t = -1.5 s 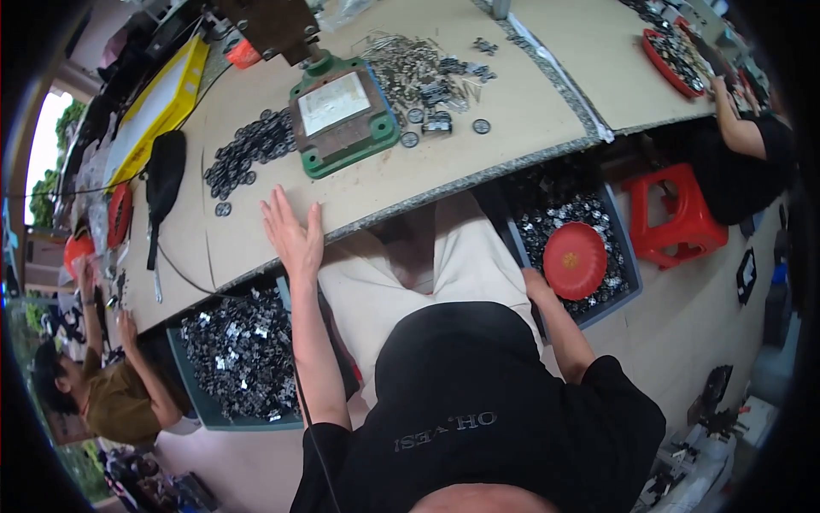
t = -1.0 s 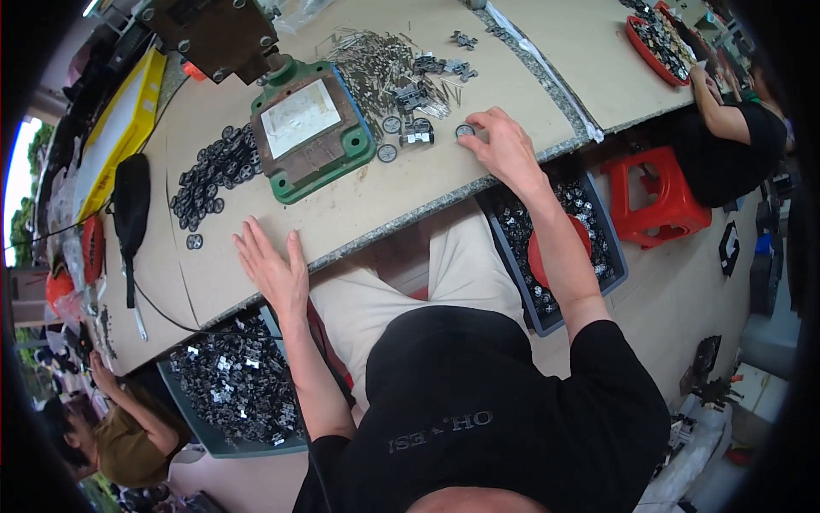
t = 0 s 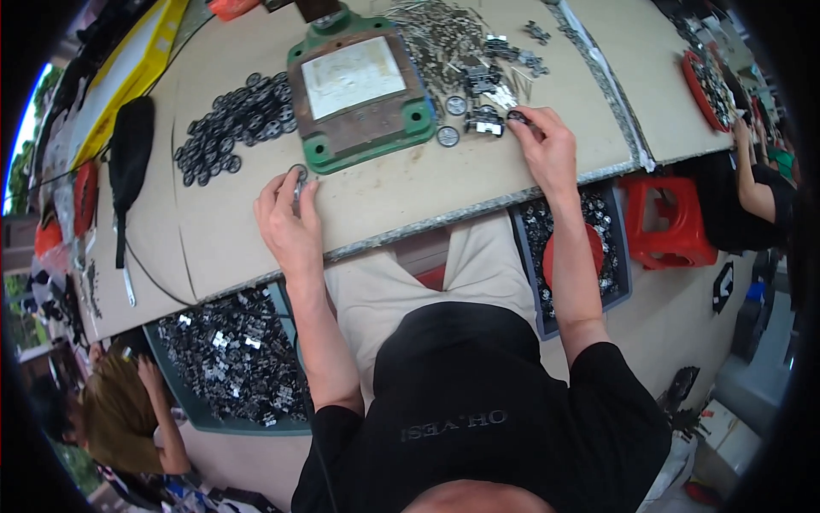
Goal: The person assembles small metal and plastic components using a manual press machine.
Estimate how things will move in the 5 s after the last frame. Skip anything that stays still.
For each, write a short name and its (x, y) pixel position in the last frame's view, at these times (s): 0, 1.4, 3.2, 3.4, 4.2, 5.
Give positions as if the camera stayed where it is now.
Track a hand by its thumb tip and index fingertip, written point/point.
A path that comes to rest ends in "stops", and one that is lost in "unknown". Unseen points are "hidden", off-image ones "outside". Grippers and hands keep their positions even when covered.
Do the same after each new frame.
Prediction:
black toy wheel with silver spokes: (299, 187) (407, 204) (426, 212) stops
thin metal axle: hidden (537, 78) (442, 202) (442, 201) (456, 200) (454, 202)
black and silver toy chassis: hidden (530, 59) (538, 70) (549, 76) (480, 179) (482, 180)
left hand: (310, 185)/(296, 172) (392, 212)/(398, 183) (417, 215)/(423, 191) (417, 215)/(423, 191) (433, 216)/(430, 189) (434, 220)/(428, 191)
right hand: (515, 122)/(518, 110) (544, 90)/(541, 79) (541, 82)/(549, 72) (548, 90)/(553, 80) (494, 187)/(479, 178) (485, 193)/(481, 180)

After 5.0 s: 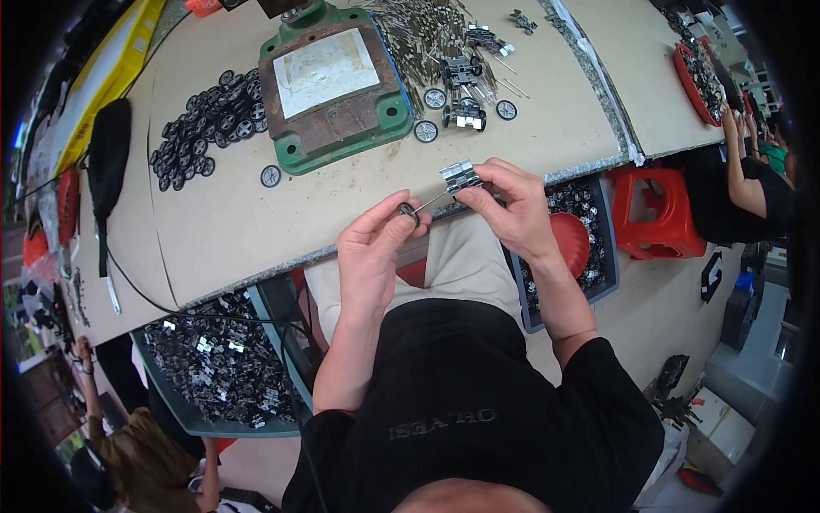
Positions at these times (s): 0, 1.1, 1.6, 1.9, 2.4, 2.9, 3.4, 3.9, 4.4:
black toy wheel with silver spokes: (506, 110) (506, 110) (502, 109) (503, 131) (455, 190) (448, 188) (440, 182) (380, 147) (310, 43)
black toy wheel with silver spokes: (407, 213) (416, 221) (406, 220) (408, 216) (412, 217) (411, 220) (377, 167) (344, 117) (316, 75)
black and silver toy chassis: (461, 178) (433, 211) (418, 207) (424, 203) (429, 206) (426, 209) (423, 201) (372, 159) (309, 57)
left hand: (411, 220)/(405, 190) (413, 228)/(410, 198) (394, 219)/(403, 189) (405, 218)/(410, 188) (419, 225)/(414, 192) (421, 229)/(410, 196) (420, 221)/(412, 190) (377, 168)/(367, 142) (313, 56)/(300, 49)
right hand: (464, 191)/(461, 177) (450, 223)/(443, 200) (511, 111)/(513, 97) (503, 143)/(500, 123) (464, 202)/(454, 182) (460, 200)/(454, 179) (453, 199)/(451, 173) (412, 167)/(392, 136) (420, 106)/(411, 80)

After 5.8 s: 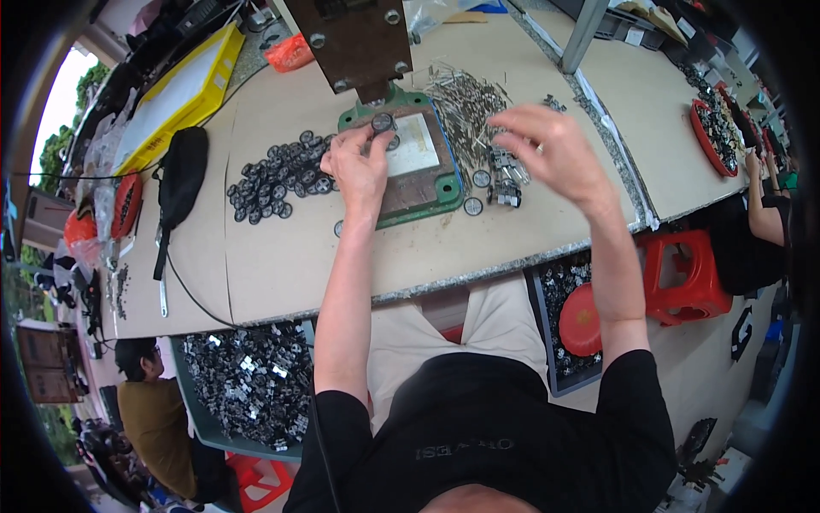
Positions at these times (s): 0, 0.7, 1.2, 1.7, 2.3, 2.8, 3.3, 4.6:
black toy wheel with silver spokes: (382, 122) (401, 123) (391, 131) (382, 206) hidden hidden hidden hidden
black toy wheel with silver spokes: (391, 141) (405, 143) (396, 147) (352, 196) hidden hidden hidden hidden
black toy wheel with silver spokes: (338, 228) (338, 228) (338, 228) (338, 228) (338, 228) (338, 228) (338, 228) (380, 256)
black and silver toy chassis: (381, 133) (395, 135) (386, 141) (368, 199) (469, 269) (423, 296) (344, 334) hidden
toy chassis with wheels: (507, 192) (507, 192) (507, 192) (507, 192) (477, 263) (428, 280) (344, 329) hidden
toy chassis with wheels: (505, 163) (505, 163) (505, 163) (505, 163) (505, 163) (510, 162) (337, 315) hidden
left hand: (389, 136)/(381, 131) (398, 139)/(387, 136) (397, 145)/(387, 140) (359, 198)/(365, 183) (446, 241)/(480, 235) (406, 272)/(423, 252) (308, 334)/(321, 293) (374, 258)/(376, 240)

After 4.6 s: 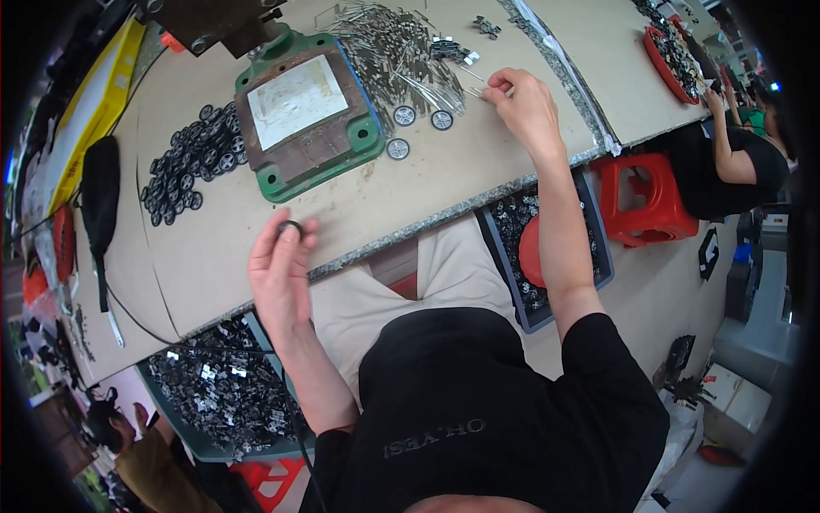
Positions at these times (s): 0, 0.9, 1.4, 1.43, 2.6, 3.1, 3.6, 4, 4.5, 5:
black toy wheel with silver spokes: (290, 230) (382, 226) (381, 215) (378, 217) (378, 212) (383, 213) (383, 216) (384, 218) (386, 218) (388, 212)
thin metal axle: (475, 92) (390, 214) (392, 214) (389, 216) (392, 201) (405, 199) (406, 199) (408, 201) stops
black and silver toy chassis: (463, 55) (463, 55) (463, 55) (463, 55) (477, 64) (427, 166) (423, 173) (427, 171) (424, 169) (429, 175)
left hand: (286, 232)/(285, 211) (379, 227)/(383, 197) (377, 223)/(380, 190) (376, 224)/(378, 191) (369, 215)/(375, 186) (383, 217)/(381, 189) (387, 220)/(381, 192) (393, 226)/(383, 197) (395, 223)/(387, 199) (394, 217)/(390, 194)
right hand: (493, 88)/(494, 86) (402, 201)/(393, 196) (402, 211)/(399, 206) (401, 211)/(398, 205) (479, 79)/(487, 56) (460, 152)/(420, 176) (455, 156)/(415, 181) (458, 155)/(421, 184) (455, 152)/(432, 188) (449, 169)/(447, 182)

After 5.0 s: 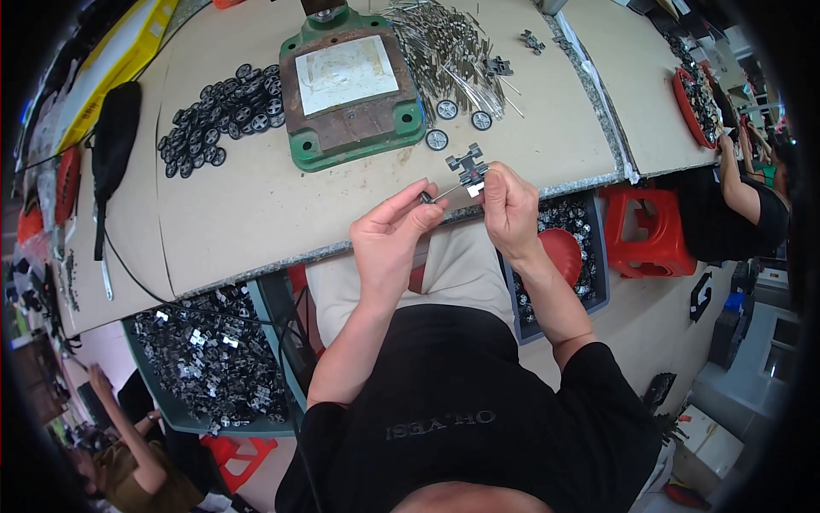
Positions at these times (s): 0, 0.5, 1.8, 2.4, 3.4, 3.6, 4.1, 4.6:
black toy wheel with silver spokes: (425, 198) (432, 211) (423, 212) (422, 211) (417, 205) (413, 204) (422, 211) (338, 74)
black and silver toy chassis: (469, 169) (447, 184) (441, 196) (438, 192) (432, 191) (430, 193) (439, 198) (328, 54)
black toy wheel with silver spokes: (482, 121) (482, 121) (481, 119) (485, 141) (458, 177) (457, 182) (460, 186) (331, 42)
left hand: (427, 204)/(425, 182) (427, 209)/(429, 189) (413, 205)/(435, 192) (415, 205)/(432, 190) (428, 212)/(422, 184) (426, 213)/(420, 184) (425, 214)/(423, 185) (339, 69)/(324, 59)
right hand: (487, 167)/(481, 181) (468, 181)/(473, 185) (492, 121)/(487, 113) (483, 153)/(480, 137) (466, 191)/(461, 171) (463, 196)/(459, 176) (450, 202)/(447, 182) (441, 145)/(436, 123)

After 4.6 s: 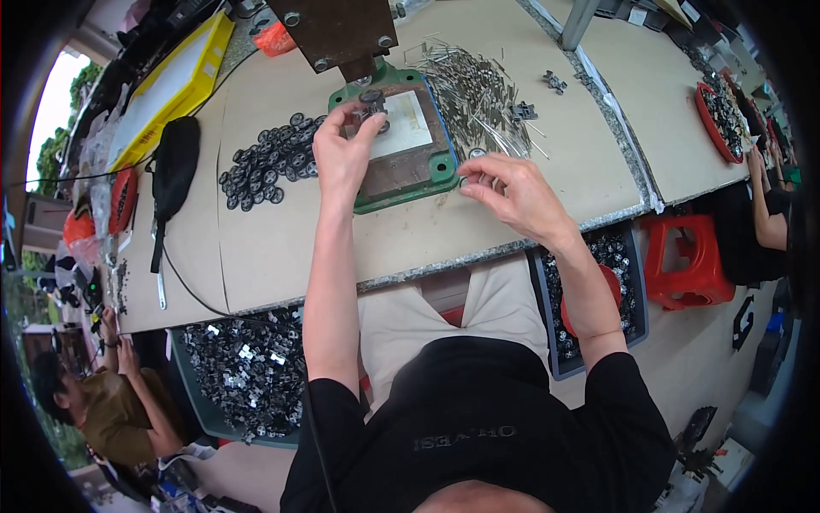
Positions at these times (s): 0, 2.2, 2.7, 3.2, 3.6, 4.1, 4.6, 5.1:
black toy wheel with silver spokes: (381, 124) (189, 266) hidden hidden hidden hidden hidden hidden
black and silver toy chassis: (369, 110) (202, 253) hidden hidden hidden hidden hidden hidden
black toy wheel with silver spokes: (372, 96) (219, 248) hidden hidden hidden hidden hidden hidden
black toy wheel with silver spokes: hidden hidden (259, 191) (338, 208) (421, 224) (430, 221) (440, 222) (445, 224)
thin metal axle: hidden hidden hidden hidden (509, 149) (496, 159) (443, 209) (447, 218)
black toy wheel with silver spokes: (469, 182) (469, 182) (469, 182) (473, 183) (484, 191) stops
left hand: (380, 120)/(367, 111) (211, 267)/(197, 240) (268, 179)/(259, 178) (326, 206)/(330, 192) (414, 224)/(419, 201) (417, 226)/(426, 202) (426, 224)/(433, 205) (433, 227)/(439, 205)

